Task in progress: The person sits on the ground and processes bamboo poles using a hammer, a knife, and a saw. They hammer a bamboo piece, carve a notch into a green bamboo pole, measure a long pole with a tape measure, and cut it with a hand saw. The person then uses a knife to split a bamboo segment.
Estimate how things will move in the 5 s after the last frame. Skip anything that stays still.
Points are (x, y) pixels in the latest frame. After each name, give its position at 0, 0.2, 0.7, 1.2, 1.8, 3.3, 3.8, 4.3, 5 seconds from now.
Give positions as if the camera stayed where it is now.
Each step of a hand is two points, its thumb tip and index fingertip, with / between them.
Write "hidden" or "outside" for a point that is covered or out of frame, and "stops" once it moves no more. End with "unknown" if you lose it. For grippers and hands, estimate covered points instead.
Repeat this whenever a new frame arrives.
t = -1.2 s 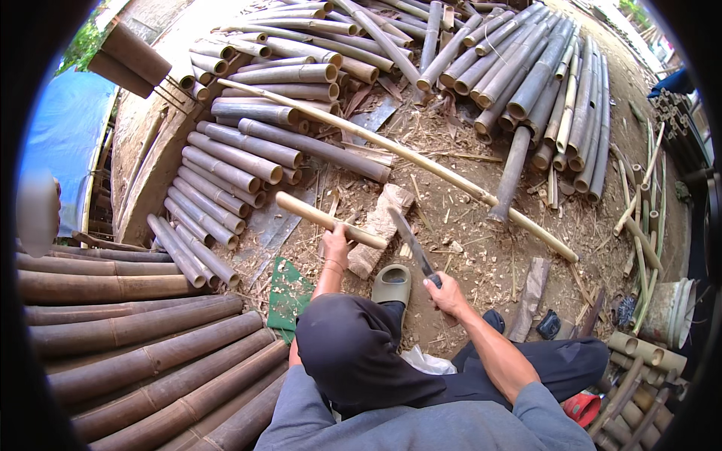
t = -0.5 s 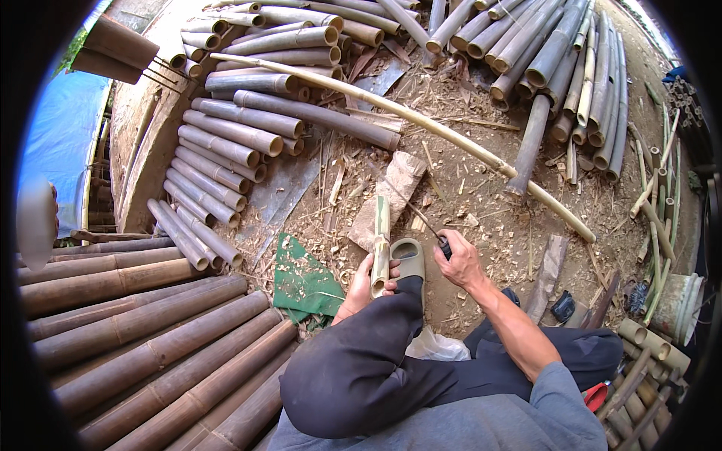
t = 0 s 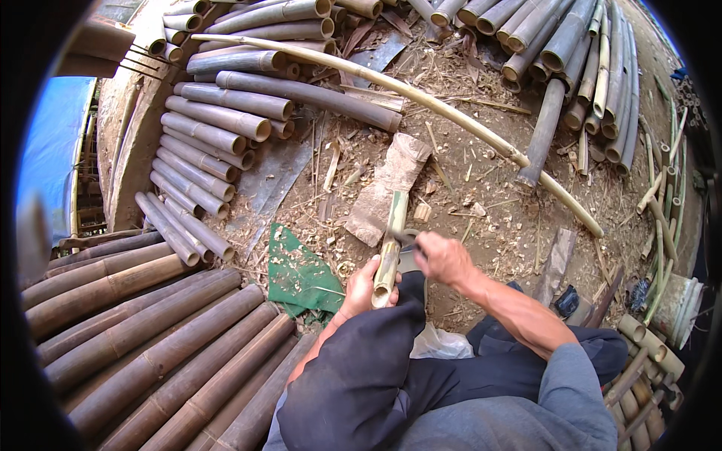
short pale bamboo segment: (390, 249) (392, 248) (389, 246) (387, 243) (381, 246) (370, 226) (333, 98) (536, 110) (525, 185)
large machete-style knife: (395, 235) (400, 214) (395, 223) (395, 224) (360, 267) (442, 203) (485, 221) (495, 242) (502, 251)
left hand: (373, 254)/(394, 267) (375, 255)/(398, 272) (367, 255)/(392, 269) (363, 254)/(392, 266) (363, 254)/(390, 268) (363, 237)/(379, 242) (309, 94)/(350, 90) (573, 55)/(553, 56) (538, 121)/(534, 139)
right hand: (416, 256)/(421, 251) (426, 242)/(433, 237) (420, 249)/(425, 242) (419, 251)/(421, 238) (404, 274)/(405, 262) (442, 229)/(451, 222) (490, 232)/(506, 208) (581, 254)/(586, 231) (486, 271)/(494, 263)

